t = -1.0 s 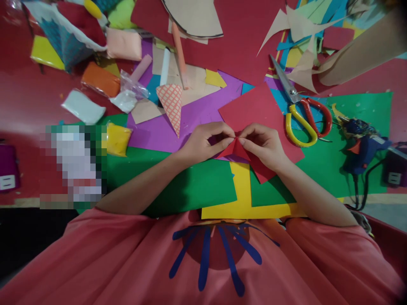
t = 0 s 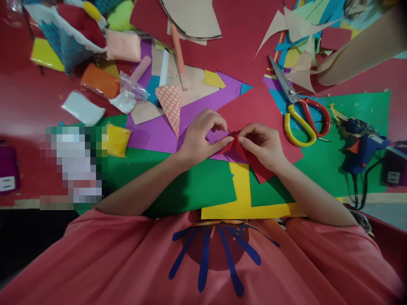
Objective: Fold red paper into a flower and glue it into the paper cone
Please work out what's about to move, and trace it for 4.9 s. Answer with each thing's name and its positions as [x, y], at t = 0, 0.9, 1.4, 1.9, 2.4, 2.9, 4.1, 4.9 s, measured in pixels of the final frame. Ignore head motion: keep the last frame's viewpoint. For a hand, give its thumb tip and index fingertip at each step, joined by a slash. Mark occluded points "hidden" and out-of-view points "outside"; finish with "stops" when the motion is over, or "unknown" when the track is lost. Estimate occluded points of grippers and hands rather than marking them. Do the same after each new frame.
small folded red paper: [236, 147] [236, 140] [237, 137] [234, 139] [234, 140] [232, 141] [234, 139] [234, 147]
left hand: [236, 139]/[226, 135] [237, 146]/[231, 141] [227, 137]/[229, 135] [226, 137]/[228, 138] [227, 138]/[227, 138] [226, 138]/[227, 138] [229, 144]/[230, 144] [232, 144]/[228, 145]
right hand: [236, 138]/[238, 142] [236, 142]/[236, 146] [230, 152]/[237, 129] [229, 153]/[230, 124] [239, 144]/[236, 132] [236, 144]/[234, 132] [235, 144]/[233, 141] [235, 145]/[232, 146]

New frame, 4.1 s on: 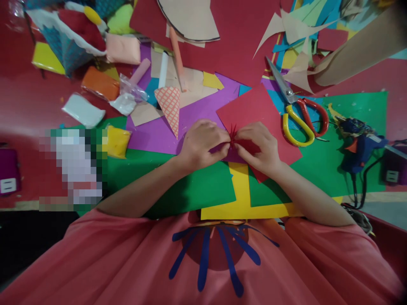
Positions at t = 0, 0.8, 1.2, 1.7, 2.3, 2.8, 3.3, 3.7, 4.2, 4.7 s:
small folded red paper: [232, 139] [233, 148] [233, 150] [233, 155] [231, 149] [234, 145] stops
left hand: [228, 144]/[229, 144] [231, 145]/[227, 146] [232, 145]/[228, 147] [230, 145]/[227, 149] [229, 135]/[225, 140] [231, 138]/[226, 143] [234, 136]/[225, 144] [235, 143]/[224, 145] [230, 144]/[222, 147] [230, 145]/[222, 147]
right hand: [234, 145]/[232, 142] [233, 145]/[231, 147] [233, 145]/[232, 148] [233, 145]/[234, 151] [232, 142]/[235, 149] [232, 140]/[237, 146] [230, 138]/[237, 145] [229, 143]/[236, 145] [232, 145]/[243, 150] [234, 145]/[241, 149]

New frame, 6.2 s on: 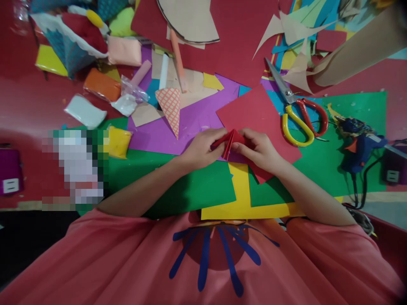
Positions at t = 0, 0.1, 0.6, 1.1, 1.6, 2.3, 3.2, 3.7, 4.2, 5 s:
small folded red paper: [230, 142] [230, 142] [233, 142] [233, 147] [234, 148] [233, 148] [232, 153] [233, 153] [233, 149] [233, 146]
left hand: [226, 143]/[221, 148] [227, 143]/[221, 148] [227, 145]/[223, 144] [228, 143]/[217, 148] [228, 143]/[227, 145] [227, 146]/[226, 146] [229, 146]/[225, 148] [230, 146]/[227, 148] [233, 146]/[229, 147] [234, 147]/[230, 146]

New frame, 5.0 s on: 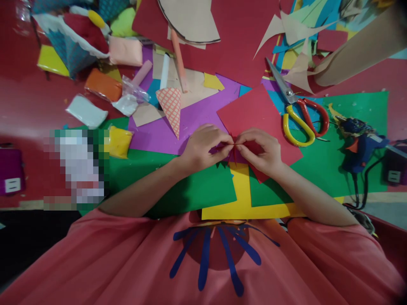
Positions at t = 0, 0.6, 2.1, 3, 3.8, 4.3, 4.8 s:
small folded red paper: [234, 147] [233, 147] [234, 147] [234, 140] [231, 137] [230, 134] [231, 129]
left hand: [234, 147]/[231, 146] [232, 147]/[231, 150] [231, 144]/[232, 137] [235, 144]/[229, 143] [236, 138]/[224, 145] [236, 132]/[219, 142] [238, 138]/[227, 142]
right hand: [237, 145]/[235, 148] [235, 147]/[234, 151] [238, 141]/[238, 144] [234, 143]/[234, 145] [236, 138]/[242, 144] [238, 135]/[240, 141] [238, 139]/[232, 137]

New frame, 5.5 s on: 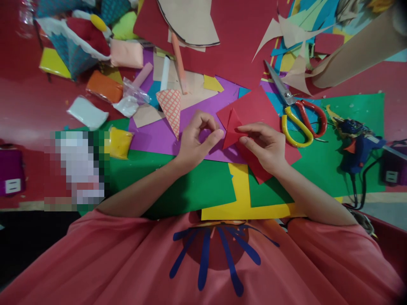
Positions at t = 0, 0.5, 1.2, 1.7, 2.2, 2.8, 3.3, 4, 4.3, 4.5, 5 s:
small folded red paper: [233, 130] [232, 134] [231, 137] [233, 139] [233, 142] [234, 140] [233, 143] stops
left hand: [228, 133]/[218, 132] [232, 142]/[233, 130] [233, 141]/[235, 134] [231, 140]/[228, 144] [232, 142]/[230, 145] [236, 143]/[237, 140] [233, 142]/[236, 136] [232, 143]/[236, 140] [230, 141]/[237, 136] [229, 141]/[238, 135] [223, 139]/[238, 140]
right hand: [238, 139]/[234, 131] [235, 140]/[237, 139] [235, 139]/[237, 145] [235, 140]/[236, 146] [234, 143]/[235, 149] [239, 132]/[242, 137] [234, 137]/[238, 139] [233, 140]/[237, 144] [237, 138]/[239, 141] [238, 136]/[240, 139] [240, 133]/[236, 138]

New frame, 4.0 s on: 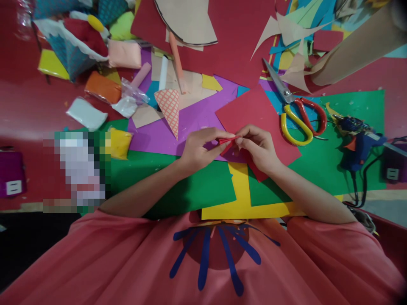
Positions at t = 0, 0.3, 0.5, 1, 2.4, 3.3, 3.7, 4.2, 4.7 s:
small folded red paper: [228, 143] [229, 141] [231, 141] [230, 142] [232, 139] [233, 139] [233, 140] [232, 136] [230, 134]
left hand: [231, 142]/[235, 139] [229, 140]/[236, 135] [228, 140]/[237, 134] [221, 138]/[237, 139] [233, 138]/[230, 142] [235, 147]/[232, 136] [234, 149]/[230, 141] [228, 134]/[221, 143] [234, 144]/[226, 132]
right hand: [232, 139]/[236, 142] [236, 136]/[238, 140] [237, 135]/[239, 138] [239, 131]/[235, 137] [232, 140]/[234, 144] [231, 148]/[233, 154] [230, 146]/[228, 142] [235, 141]/[230, 142] [229, 145]/[227, 136]

